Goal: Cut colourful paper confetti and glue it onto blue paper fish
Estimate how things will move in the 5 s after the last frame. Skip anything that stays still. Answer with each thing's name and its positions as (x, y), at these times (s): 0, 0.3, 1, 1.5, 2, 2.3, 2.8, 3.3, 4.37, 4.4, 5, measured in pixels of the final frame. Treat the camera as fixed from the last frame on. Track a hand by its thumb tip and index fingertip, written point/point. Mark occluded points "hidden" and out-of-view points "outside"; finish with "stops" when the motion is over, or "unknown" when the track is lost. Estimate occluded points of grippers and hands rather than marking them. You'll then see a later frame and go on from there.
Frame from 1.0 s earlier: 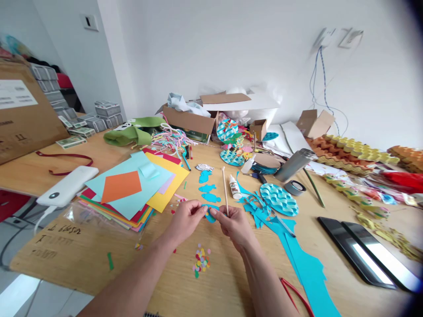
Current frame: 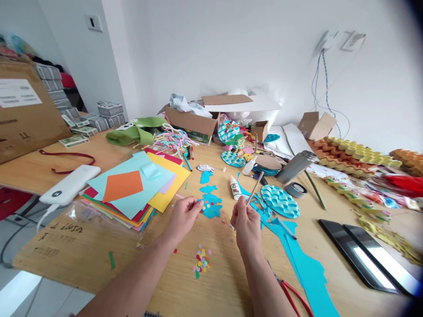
blue paper fish with confetti dots: (209, 205) (210, 205) (209, 212) (210, 210) (211, 208) (211, 211) (219, 199) (222, 181) stops
thin wooden stick: (238, 192) (245, 191) (236, 195) (243, 191) (245, 194) (244, 188) (250, 187) (237, 163) (290, 187) (291, 190) (276, 230)
left hand: (205, 201)/(201, 212) (205, 201)/(202, 213) (206, 204)/(201, 216) (205, 202)/(199, 216) (205, 201)/(204, 213) (208, 204)/(203, 218) (198, 192)/(203, 196) (203, 196)/(203, 198) (189, 187)/(187, 199) (188, 186)/(186, 199) (187, 185)/(186, 185)

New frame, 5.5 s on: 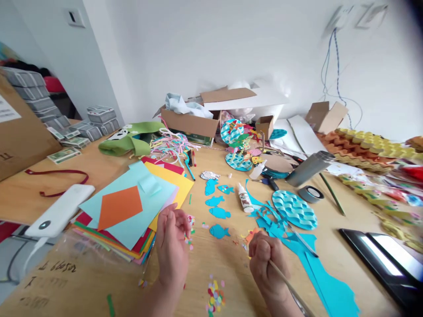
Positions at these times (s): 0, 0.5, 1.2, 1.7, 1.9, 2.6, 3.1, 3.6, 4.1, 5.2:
thin wooden stick: (284, 280) (314, 290) (286, 278) (285, 271) (284, 272) (283, 272) (280, 271) (293, 281) (288, 281) (284, 284)
left hand: (175, 209)/(177, 207) (161, 209)/(164, 204) (185, 237)/(197, 231) (185, 242)/(199, 248) (185, 243)/(197, 251) (187, 247)/(199, 254) (184, 246)/(196, 255) (183, 244)/(197, 252) (188, 242)/(190, 250) (187, 244)/(203, 231)
right hand: (258, 242)/(254, 249) (283, 252)/(258, 245) (253, 234)/(240, 232) (258, 233)/(244, 234) (256, 234)/(245, 232) (257, 228)/(250, 230) (257, 226)/(252, 222) (266, 228)/(252, 225) (261, 229)/(249, 227) (253, 230)/(243, 230)

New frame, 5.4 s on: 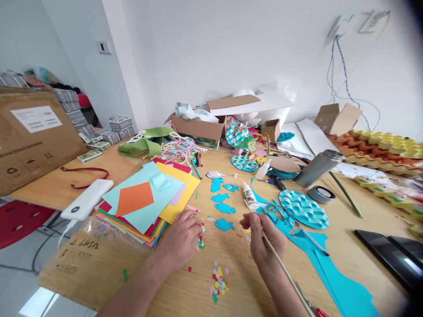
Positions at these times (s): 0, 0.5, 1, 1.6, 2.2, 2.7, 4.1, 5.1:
thin wooden stick: (282, 265) (282, 265) (284, 266) (280, 264) (268, 263) (231, 271) (255, 263) (267, 253)
left hand: (196, 232)/(206, 232) (193, 231)/(204, 238) (189, 233)/(201, 239) (190, 232)/(202, 237) (189, 230)/(198, 238) (187, 225)/(195, 229) (194, 227)/(198, 233) (198, 208)/(197, 216)
right hand: (251, 216)/(243, 218) (251, 216)/(243, 219) (251, 216)/(244, 219) (249, 216)/(242, 219) (239, 219)/(234, 219) (207, 242)/(201, 248) (232, 225)/(237, 239) (249, 219)/(248, 231)

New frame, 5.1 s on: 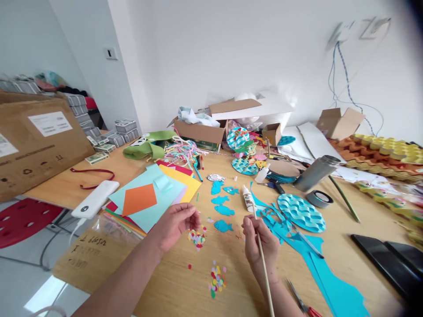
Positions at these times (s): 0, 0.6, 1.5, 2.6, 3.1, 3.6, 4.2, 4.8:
thin wooden stick: (262, 254) (288, 249) (251, 205) (284, 219) (286, 220) (283, 221) (271, 217) (282, 222)
white glue bottle with label: (249, 199) (249, 199) (247, 196) (253, 197) (253, 199) (252, 200) (248, 202) (261, 204)
left hand: (198, 210)/(197, 218) (206, 210)/(203, 221) (204, 211)/(203, 224) (223, 225)/(223, 212) (222, 226)/(223, 219) (220, 227)/(221, 218) (216, 226)/(217, 216) (221, 230)/(221, 220)
right hand: (245, 221)/(245, 233) (278, 212)/(275, 204) (245, 198)/(251, 198) (263, 198)/(264, 195) (266, 198)/(263, 197) (259, 199)/(260, 198) (252, 200)/(254, 196) (268, 200)/(272, 199)

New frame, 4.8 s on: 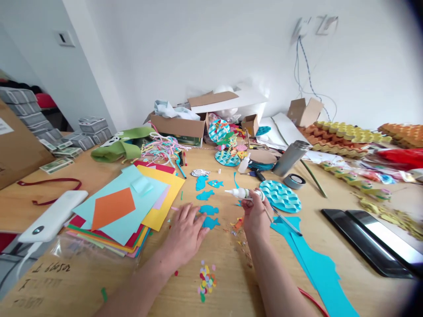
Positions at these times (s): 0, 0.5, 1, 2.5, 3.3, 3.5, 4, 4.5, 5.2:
thin wooden stick: (264, 209) (256, 209) (241, 213) (230, 214) stops
white glue bottle with label: (245, 194) (238, 195) (227, 197) (222, 200) stops
right hand: (251, 189)/(254, 188) (243, 189)/(249, 185) (228, 191)/(234, 184) (220, 197)/(230, 184) stops

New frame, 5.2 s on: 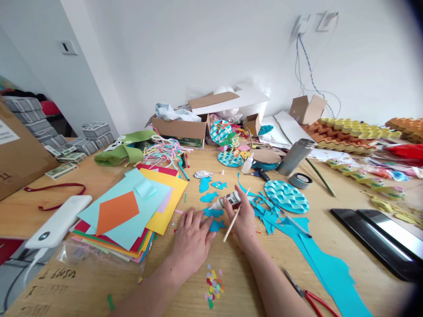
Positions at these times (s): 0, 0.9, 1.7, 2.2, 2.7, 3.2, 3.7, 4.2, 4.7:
thin wooden stick: (236, 216) (234, 216) (242, 215) (241, 216) (237, 217) (237, 217) (236, 217) (248, 210) (254, 209)
right hand: (225, 199)/(233, 185) (224, 199)/(232, 186) (229, 195)/(236, 186) (228, 196)/(234, 187) (227, 199)/(232, 189) (225, 199)/(231, 188) (225, 199)/(231, 189) (232, 195)/(234, 190) (239, 194)/(241, 192)

